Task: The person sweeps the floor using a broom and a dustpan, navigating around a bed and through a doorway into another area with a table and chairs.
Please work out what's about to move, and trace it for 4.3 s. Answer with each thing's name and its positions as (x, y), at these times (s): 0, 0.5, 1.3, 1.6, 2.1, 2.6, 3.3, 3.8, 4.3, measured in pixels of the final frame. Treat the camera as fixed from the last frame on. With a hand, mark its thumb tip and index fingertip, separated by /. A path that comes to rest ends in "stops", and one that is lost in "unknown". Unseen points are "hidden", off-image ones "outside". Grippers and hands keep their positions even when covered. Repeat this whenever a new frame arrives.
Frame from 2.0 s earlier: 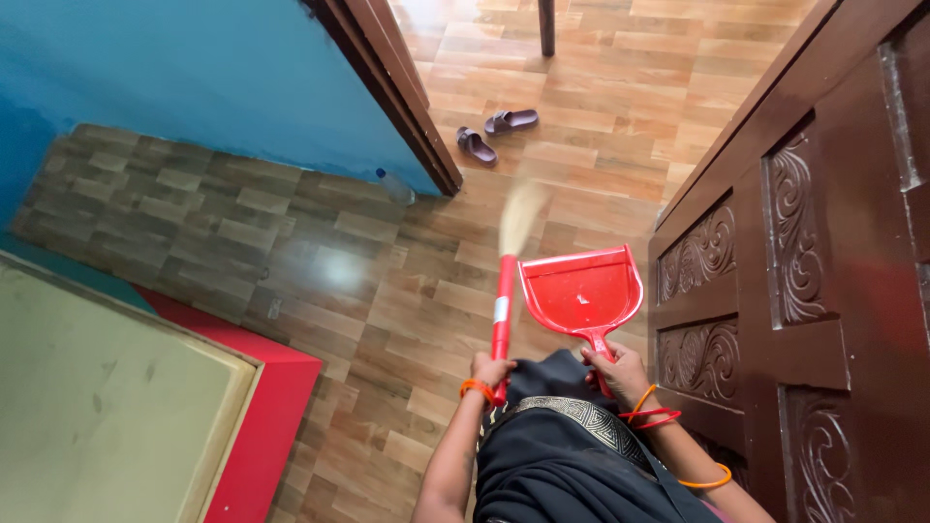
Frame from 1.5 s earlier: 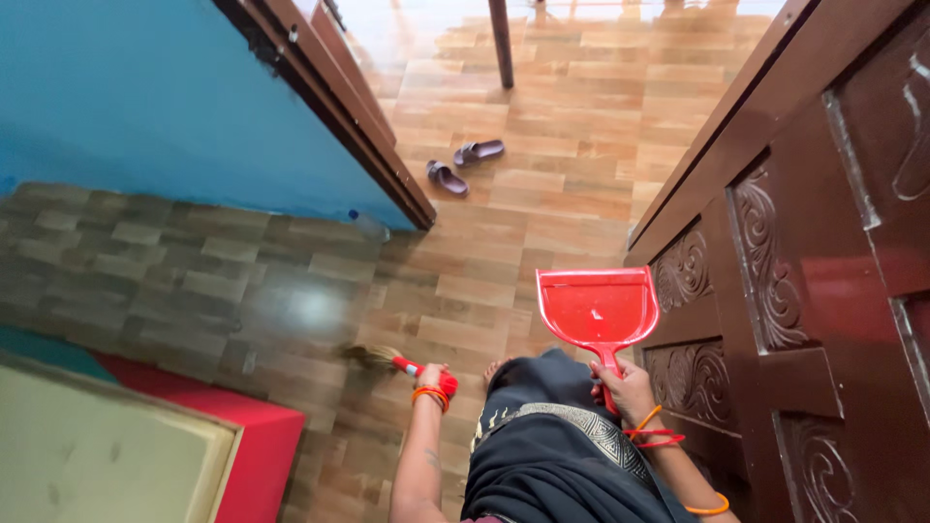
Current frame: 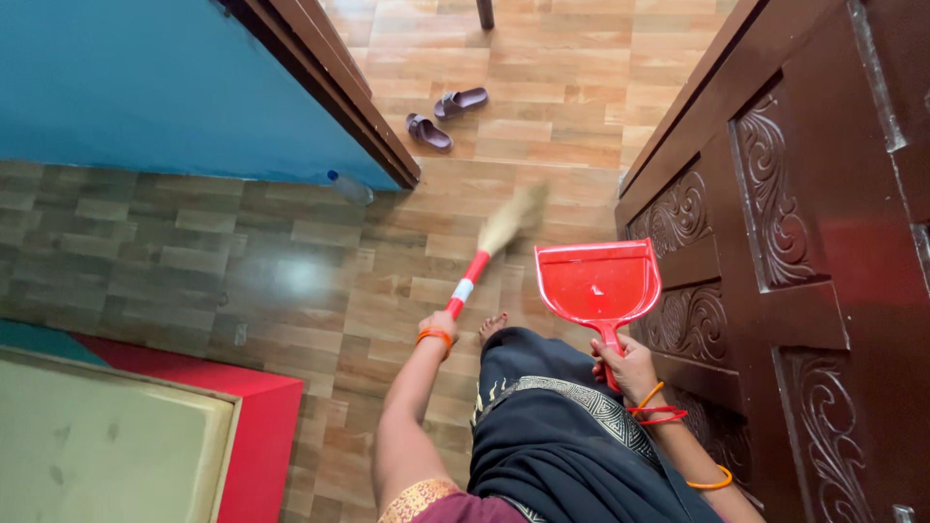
grass broom with red handle: (480, 261) (539, 314) (506, 293) (478, 275) (431, 270) (524, 265) (408, 291) (475, 209) (429, 215)
red plastic dustpan: (597, 286) (595, 288) (586, 287) (578, 289) (577, 292) (588, 286) (581, 267) (550, 223) (532, 209)
left hand: (461, 320)/(451, 320) (514, 359)/(508, 349) (485, 351)/(474, 350) (464, 340)/(456, 342) (488, 312)/(490, 318) (557, 325)/(555, 328) (466, 296)/(463, 307) (502, 262)/(495, 266) (453, 277)/(450, 279)
right hand: (596, 343)/(596, 349) (596, 346)/(597, 351) (589, 341)/(590, 346) (583, 344)/(585, 350) (582, 344)/(584, 349) (592, 340)/(593, 344) (583, 320)/(584, 326) (548, 274)/(550, 283) (524, 257)/(527, 266)

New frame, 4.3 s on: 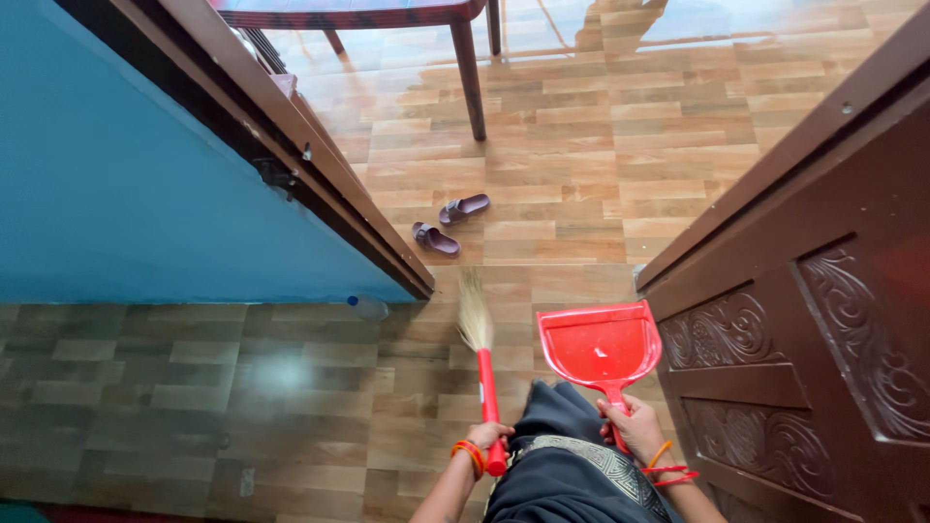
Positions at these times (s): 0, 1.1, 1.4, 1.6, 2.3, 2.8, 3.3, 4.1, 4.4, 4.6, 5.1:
grass broom with red handle: (484, 356) (549, 341) (562, 317) (584, 329) (508, 275) (502, 292) (481, 223) (531, 170) (500, 155) (524, 152) (512, 107)
red plastic dustpan: (599, 349) (582, 283) (599, 263) (596, 258) (563, 227) (537, 227) (539, 207) (584, 130) (586, 109) (584, 109) (627, 79)
left hand: (519, 425)/(516, 427) (514, 410)/(502, 403) (539, 395)/(526, 384) (523, 385)/(514, 374) (462, 328)/(453, 324) (460, 335)/(448, 330) (472, 295)/(462, 296) (514, 228)/(504, 229) (508, 197)/(498, 200) (515, 186)/(506, 189) (518, 162)/(509, 169)
right hand: (602, 403)/(604, 411) (603, 329)/(605, 334) (618, 309)/(619, 316) (615, 300)/(615, 307) (568, 275)/(569, 281) (541, 274)/(545, 281) (548, 250)/(551, 255) (596, 167)/(596, 176) (589, 148)/(588, 158) (585, 143)/(584, 154) (627, 117)/(625, 126)

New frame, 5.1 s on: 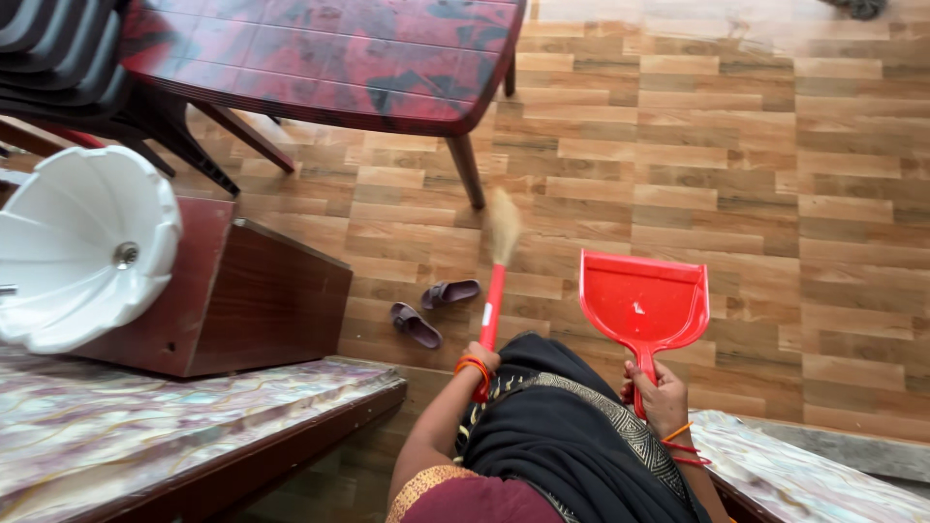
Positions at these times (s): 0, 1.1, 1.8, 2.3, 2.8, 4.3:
grass broom with red handle: (498, 273) (542, 140) (584, 33) outside outside outside
red plastic dustpan: (641, 305) (642, 105) outside outside outside outside
left hand: (496, 356)/(486, 355) (546, 198)/(535, 197) (596, 103)/(586, 107) outside outside outside
right hand: (632, 365)/(628, 369) (642, 146)/(636, 160) (668, 15)/(665, 27) outside outside outside

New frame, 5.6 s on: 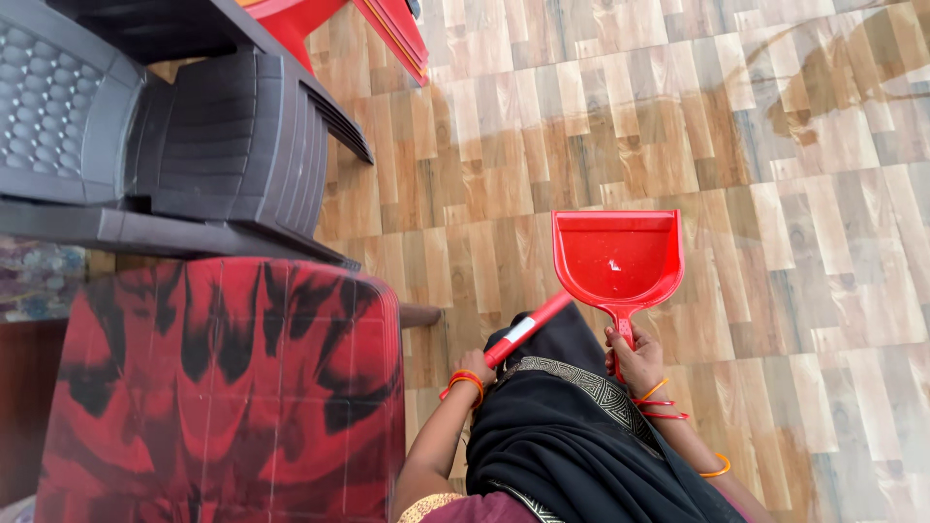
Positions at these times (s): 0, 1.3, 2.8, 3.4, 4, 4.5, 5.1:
grass broom with red handle: (558, 302) (489, 200) (560, 445) (522, 327) (480, 238) (473, 233) (457, 166)
red plastic dustpan: (618, 261) (589, 183) (608, 420) (622, 329) (578, 248) (543, 228) (529, 136)
left hand: (490, 370)/(483, 360) (501, 290)/(488, 289) (550, 511)/(539, 503) (533, 412)/(519, 408) (480, 332)/(470, 335) (481, 311)/(473, 310) (477, 259)/(469, 260)
right hand: (610, 330)/(609, 329) (623, 238)/(613, 241) (634, 493)/(634, 487) (639, 395)/(638, 392) (586, 310)/(589, 314) (554, 286)/(559, 290) (551, 187)/(556, 193)

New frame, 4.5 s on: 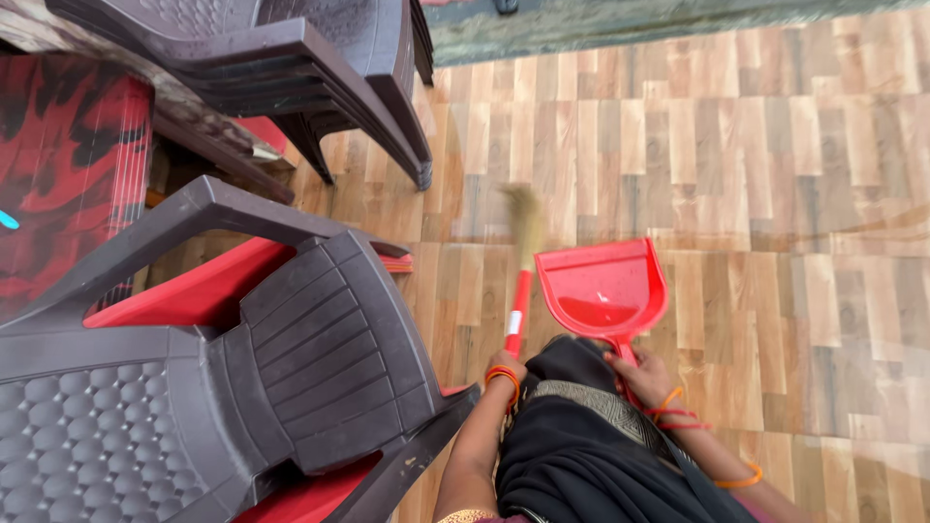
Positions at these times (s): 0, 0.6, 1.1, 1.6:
grass broom with red handle: (523, 279) (518, 208) (556, 200) (481, 83)
red plastic dustpan: (603, 292) (605, 197) (603, 136) (571, 47)
left hand: (519, 361)/(510, 357) (523, 307)/(514, 305) (531, 261)/(522, 256) (476, 175)/(465, 175)
right hand: (607, 356)/(610, 359) (621, 253)/(623, 259) (620, 185)/(620, 190) (578, 96)/(582, 102)

